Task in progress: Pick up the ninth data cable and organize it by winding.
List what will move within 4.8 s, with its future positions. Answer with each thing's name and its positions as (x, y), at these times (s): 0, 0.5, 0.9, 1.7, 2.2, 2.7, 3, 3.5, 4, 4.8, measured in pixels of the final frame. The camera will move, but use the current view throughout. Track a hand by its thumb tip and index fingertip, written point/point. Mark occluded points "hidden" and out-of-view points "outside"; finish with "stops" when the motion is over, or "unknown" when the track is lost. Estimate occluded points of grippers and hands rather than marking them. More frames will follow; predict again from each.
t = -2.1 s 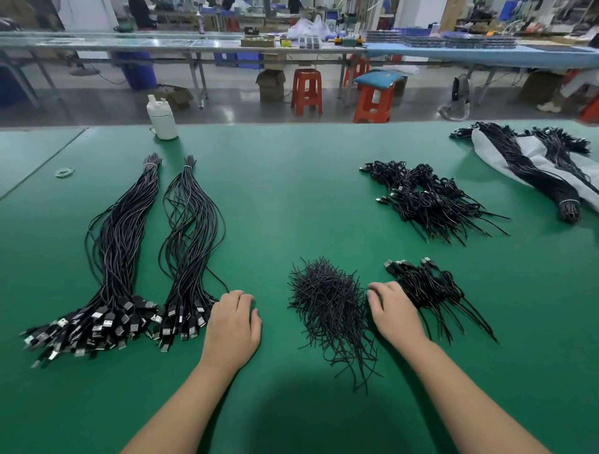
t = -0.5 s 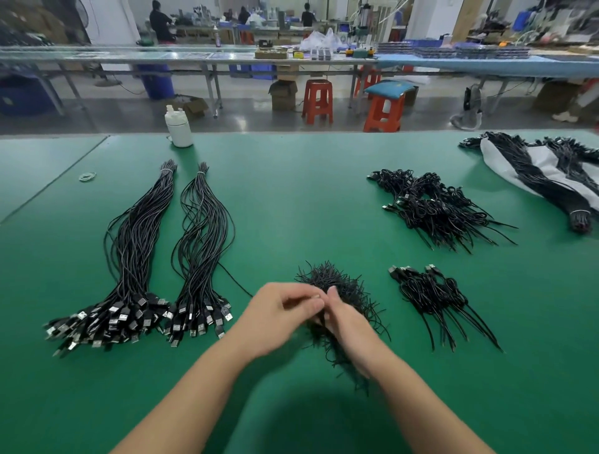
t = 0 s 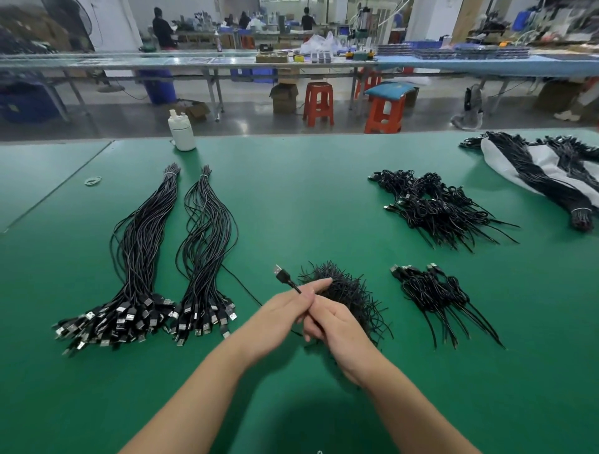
black USB data cable: (292, 286) (276, 292) (296, 310) (281, 294) (249, 294) (259, 293) (252, 288) (272, 318) (271, 294) (284, 328)
left hand: (312, 286)/(333, 278) (258, 247)/(294, 246) (283, 320)/(287, 345) (272, 300)/(271, 323) (258, 287)/(275, 310) (256, 265)/(282, 271) (259, 267)/(279, 275) (290, 297)/(306, 315) (279, 291)/(285, 321) (293, 304)/(306, 326)
right hand: (307, 295)/(298, 320) (289, 308)/(298, 342) (305, 299)/(308, 320) (295, 283)/(300, 307) (289, 288)/(293, 309) (262, 321)/(255, 341) (269, 318)/(264, 331) (260, 337)/(260, 307) (271, 335)/(273, 326) (282, 349)/(285, 338)

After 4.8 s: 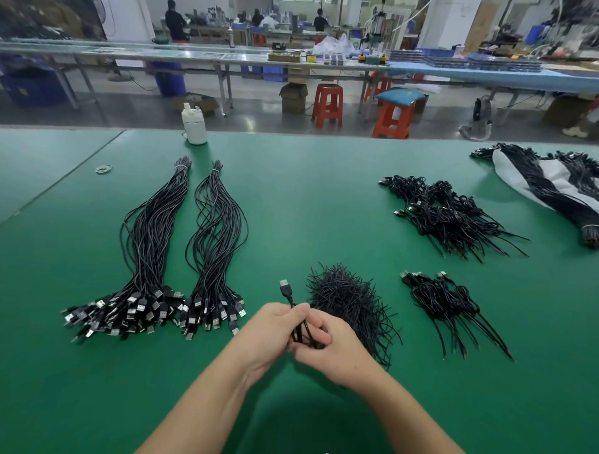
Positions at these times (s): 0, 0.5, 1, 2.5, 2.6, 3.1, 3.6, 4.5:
black USB data cable: (300, 328) (292, 300) (291, 301) (408, 291) (408, 291) (389, 289) (340, 290) (327, 306)
black twist tie: hidden hidden hidden hidden (315, 288) (301, 275) (333, 296) (324, 302)
left hand: (308, 305)/(322, 327) (297, 299)/(300, 319) (308, 307)/(300, 309) (311, 282)/(313, 286) (311, 284)/(312, 287) (287, 279)/(289, 283) (328, 303)/(333, 303) (319, 295)/(322, 301)
right hand: (296, 348)/(298, 338) (298, 315)/(298, 313) (303, 316)/(297, 313) (409, 301)/(403, 318) (409, 301)/(403, 318) (388, 299)/(383, 315) (341, 299)/(345, 315) (321, 310)/(336, 323)

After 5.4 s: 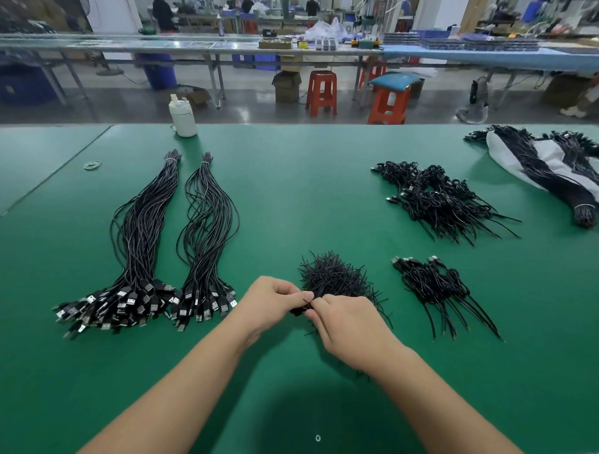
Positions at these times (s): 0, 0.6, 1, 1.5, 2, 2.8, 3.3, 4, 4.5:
black USB data cable: (303, 308) (306, 318) (305, 306) (312, 294) (315, 290) (323, 304) (326, 276) (342, 280) (444, 253)
black twist tie: (308, 303) (308, 313) (303, 293) (306, 291) (311, 283) (317, 286) (314, 276) (341, 280) hidden
left hand: (313, 290)/(306, 307) (304, 311)/(304, 314) (301, 295)/(300, 297) (302, 296)/(303, 295) (305, 282)/(302, 284) (310, 292)/(310, 292) (309, 275)/(309, 282) (314, 281)/(313, 275) (247, 300)/(248, 287)
right hand: (307, 309)/(315, 311) (305, 316)/(316, 316) (320, 297)/(311, 288) (316, 295)/(306, 282) (312, 280)/(314, 266) (319, 277)/(318, 272) (318, 285)/(314, 283) (342, 274)/(332, 297) (454, 252)/(456, 267)

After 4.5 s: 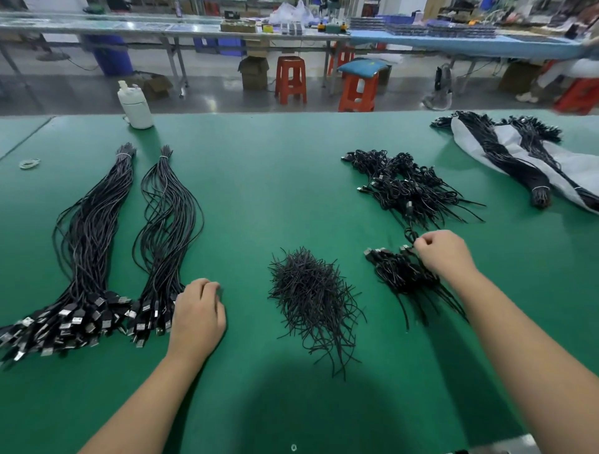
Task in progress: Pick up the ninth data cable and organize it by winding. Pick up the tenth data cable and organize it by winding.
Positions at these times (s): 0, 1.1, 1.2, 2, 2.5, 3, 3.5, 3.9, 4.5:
black USB data cable: (415, 243) (414, 265) stops
black USB data cable: hidden hidden hidden hidden (170, 272) (214, 279) (262, 290) (258, 266) (253, 272)
left hand: (214, 306)/(215, 292) (214, 308)/(217, 301) (215, 308)/(217, 301) (144, 283)/(151, 283) (163, 261)/(165, 254) (250, 341)/(258, 334) (266, 262)/(275, 256) (261, 252)/(277, 246) (245, 246)/(278, 258)
right hand: (424, 242)/(426, 257) (360, 278)/(353, 275) (360, 278)/(355, 275) (356, 278)/(352, 281) (355, 279)/(352, 282) (358, 277)/(353, 279) (269, 270)/(250, 290) (269, 271)/(267, 299) (260, 273)/(251, 304)

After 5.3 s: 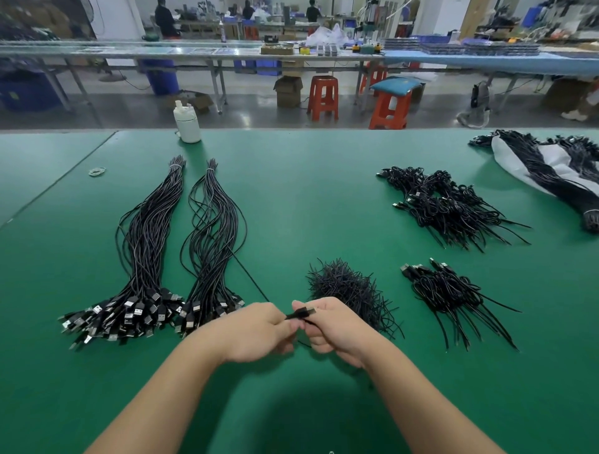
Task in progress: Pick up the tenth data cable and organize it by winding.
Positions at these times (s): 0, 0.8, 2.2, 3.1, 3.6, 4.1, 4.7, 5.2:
black USB data cable: (294, 316) (273, 308) (252, 290) (261, 301) (265, 293) (272, 298) (292, 301) (299, 293)
left hand: (300, 321)/(286, 350) (283, 316)/(299, 309) (231, 236)/(257, 242) (266, 267)/(286, 284) (263, 269)/(289, 272) (273, 266)/(292, 275) (297, 287)/(311, 302) (303, 280)/(294, 295)
right hand: (290, 302)/(301, 325) (282, 297)/(294, 328) (274, 300)/(283, 329) (298, 282)/(306, 308) (272, 288)/(276, 315) (269, 318)/(272, 300) (288, 314)/(284, 307) (302, 305)/(307, 300)

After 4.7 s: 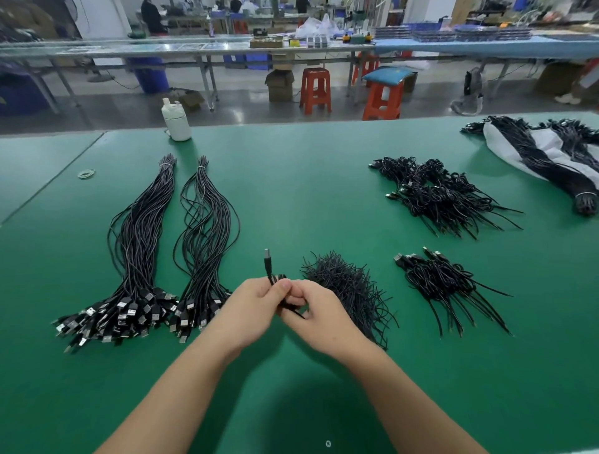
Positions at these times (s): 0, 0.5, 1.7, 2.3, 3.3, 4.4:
black USB data cable: (283, 295) (290, 287) (322, 289) (334, 287) (340, 283) (317, 303)
black twist tie: hidden hidden hidden hidden (305, 310) (320, 300)
left hand: (287, 281)/(302, 295) (293, 274)/(284, 288) (322, 275)/(313, 285) (332, 280)/(332, 280) (291, 308)/(300, 312) (308, 299)/(316, 302)
right hand: (279, 308)/(275, 301) (294, 298)/(299, 294) (321, 288)/(322, 310) (337, 287)/(338, 305) (343, 284)/(343, 307) (321, 300)/(315, 321)

